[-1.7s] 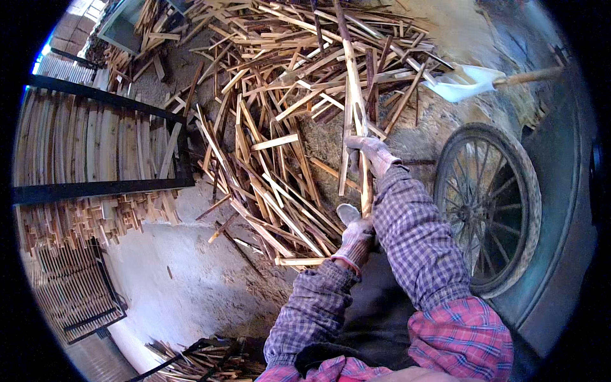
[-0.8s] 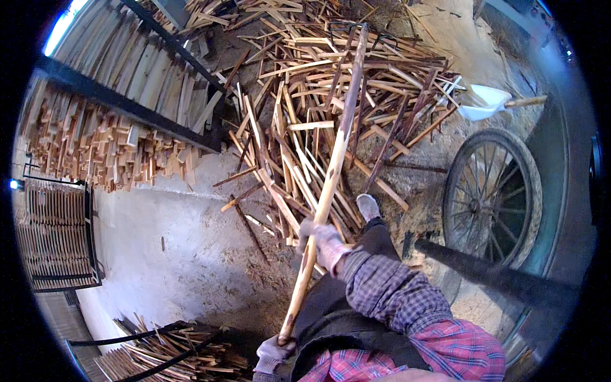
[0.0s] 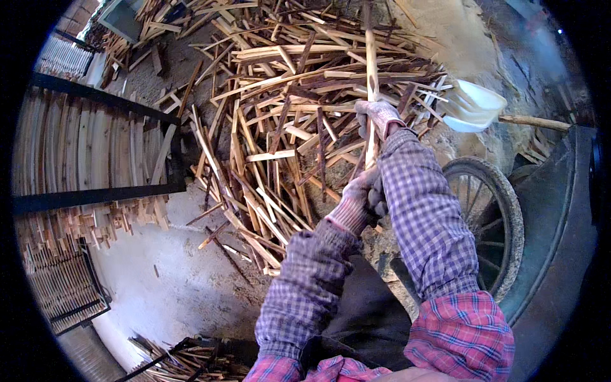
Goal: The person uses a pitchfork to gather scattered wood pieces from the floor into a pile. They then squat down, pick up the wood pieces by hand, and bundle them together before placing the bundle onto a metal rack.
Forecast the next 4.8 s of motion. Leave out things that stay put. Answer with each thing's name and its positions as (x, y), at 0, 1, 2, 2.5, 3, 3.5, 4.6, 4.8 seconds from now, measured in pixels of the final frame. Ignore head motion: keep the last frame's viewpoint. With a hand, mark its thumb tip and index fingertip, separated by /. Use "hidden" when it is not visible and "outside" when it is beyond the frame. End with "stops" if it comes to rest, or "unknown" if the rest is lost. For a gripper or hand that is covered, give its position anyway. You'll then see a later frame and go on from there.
long wooden-handled pitchfork: (371, 67) (339, 214) (353, 221) (312, 287) (335, 240) (330, 269) (317, 307) (283, 351)
pile of loose wood offcuts: (305, 105) (272, 258) (270, 213) (239, 276) (299, 191) (258, 251) (300, 181) (300, 181)
left hand: (375, 163)/(384, 172) (305, 347)/(313, 344) (323, 366)/(312, 356) outside outside outside outside outside
right hand: (358, 115)/(363, 119) (303, 294)/(307, 296) (335, 196)/(339, 198) (274, 307)/(279, 306) (301, 286)/(306, 281) (310, 278)/(313, 284) (258, 356)/(260, 355) (239, 378)/(241, 379)

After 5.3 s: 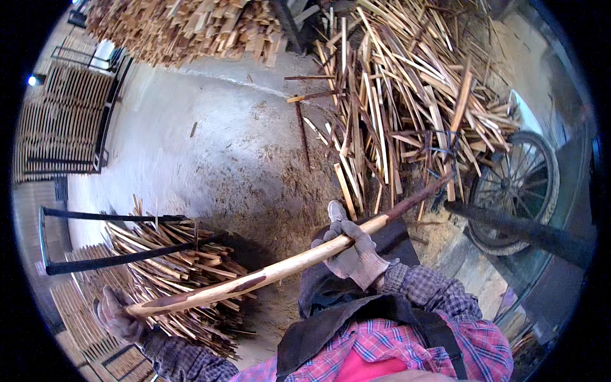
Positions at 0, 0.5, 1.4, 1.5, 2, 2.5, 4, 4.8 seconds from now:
long wooden-handled pitchfork: (320, 253) (327, 250) (333, 276) (322, 274) (264, 229) (225, 216) stops
bundle of wood strips: hidden hidden hidden hidden hidden (343, 214) (349, 204) (326, 206)
left hand: (115, 298)/(103, 287) (157, 369)/(136, 365) outside outside (309, 303)/(306, 306) (337, 327)/(333, 329) (354, 220)/(339, 206) (331, 205)/(319, 199)
right hand: (346, 224)/(342, 228) (406, 242)/(398, 250) (283, 292)/(288, 292) (264, 281)/(269, 281) (320, 267)/(320, 264) (442, 235)/(443, 235) (400, 244)/(409, 229) (416, 235)/(421, 231)

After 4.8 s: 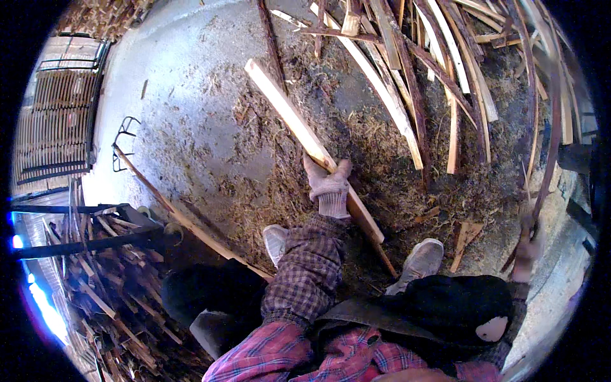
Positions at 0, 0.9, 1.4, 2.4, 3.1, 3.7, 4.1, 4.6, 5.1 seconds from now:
bundle of wood strips: (315, 148) (283, 49) (321, 88) (342, 143) (354, 150) (354, 151) (344, 147) (332, 140) (317, 110)
left hand: (344, 159)/(313, 145) (291, 59)/(270, 53) (325, 100)/(299, 91) (359, 152)/(351, 145) (357, 151)/(348, 142) (348, 153)/(338, 144) (356, 153)/(347, 143) (352, 148)/(339, 137) (329, 131)/(344, 128)
right hand: (528, 223)/(535, 214) (461, 97)/(492, 74) (452, 100)/(475, 65) (465, 150)/(494, 126) (475, 183)/(501, 159) (454, 231)/(476, 206) (413, 136)/(430, 120) (432, 174)/(443, 146) (341, 176)/(367, 136)

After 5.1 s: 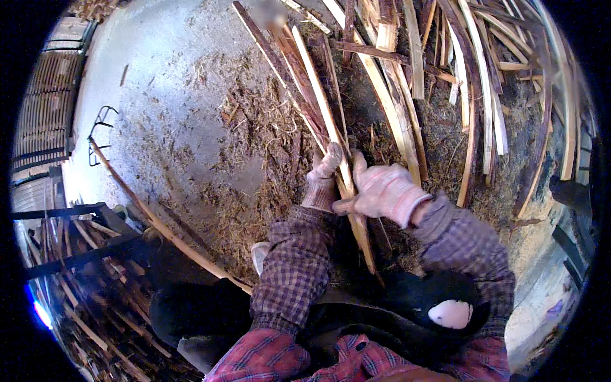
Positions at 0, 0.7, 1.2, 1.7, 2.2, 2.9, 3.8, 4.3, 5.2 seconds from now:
bundle of wood strips: (325, 134) (329, 131) (342, 143) (327, 134) (353, 84) (365, 119) (367, 118) (368, 112) (371, 114)
left hand: (327, 147)/(342, 143) (330, 156)/(349, 149) (334, 141)/(344, 144) (323, 137)/(328, 136) (355, 79)/(338, 80) (357, 134)/(344, 120) (356, 123)/(339, 113) (358, 123)/(340, 110) (353, 115)/(346, 112)
right hand: (341, 204)/(370, 158) (382, 15)/(413, 5) (393, 150)/(414, 118) (419, 147)/(439, 112) (361, 85)/(376, 82) (385, 146)/(399, 132) (471, 77)/(494, 66) (469, 81)/(493, 71) (469, 95)/(492, 84)

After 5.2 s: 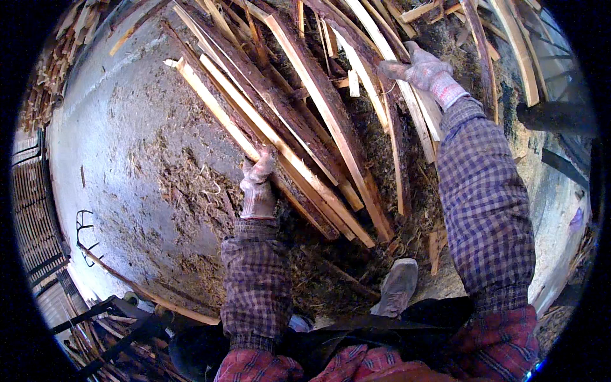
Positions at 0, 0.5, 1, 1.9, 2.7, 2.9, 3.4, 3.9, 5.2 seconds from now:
bundle of wood strips: (286, 138) (292, 134) (310, 145) (336, 129) (322, 131) (320, 130) (301, 133) (305, 127) (310, 168)
left hand: (267, 150)/(263, 147) (268, 145)/(270, 140) (255, 161)/(258, 159) (317, 157)/(295, 140) (285, 168)/(269, 153) (268, 171)/(271, 157) (250, 182)/(270, 177) (256, 182)/(271, 181) (303, 196)/(290, 174)
right hand: (379, 70)/(407, 42) (356, 118)/(395, 88) (411, 119)/(443, 91) (370, 112)/(392, 92) (356, 148)/(373, 128) (354, 152)/(368, 134) (345, 173)/(351, 161) (359, 171)/(353, 176) (363, 196)/(352, 180)

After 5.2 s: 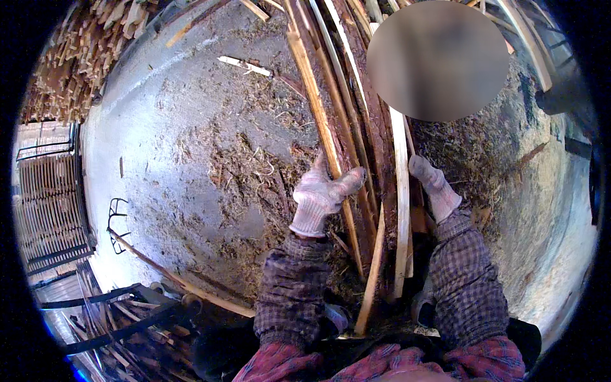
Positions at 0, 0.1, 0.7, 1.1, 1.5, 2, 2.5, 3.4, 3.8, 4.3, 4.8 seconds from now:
bundle of wood strips: (363, 143) (360, 144) (345, 136) (377, 148) (359, 158) (351, 158) (339, 159) (348, 165) (370, 186) (366, 210) (379, 251)
left hand: (355, 172)/(342, 154) (348, 175)/(336, 157) (303, 159)/(314, 152) (325, 180)/(337, 173) (310, 179)/(325, 168) (312, 184)/(325, 176) (312, 188)/(323, 182) (303, 195)/(313, 189) (294, 196)/(304, 192) (314, 206)/(324, 202) (332, 271)/(344, 263)
right hand: (412, 159)/(400, 155) (410, 157)/(399, 152) (392, 151)/(372, 158) (420, 179)/(404, 171) (389, 174)/(380, 165) (392, 164)/(378, 162) (382, 162)/(364, 160) (401, 166)/(376, 158) (427, 163)/(406, 156) (430, 172)/(412, 163) (431, 239)/(420, 238)

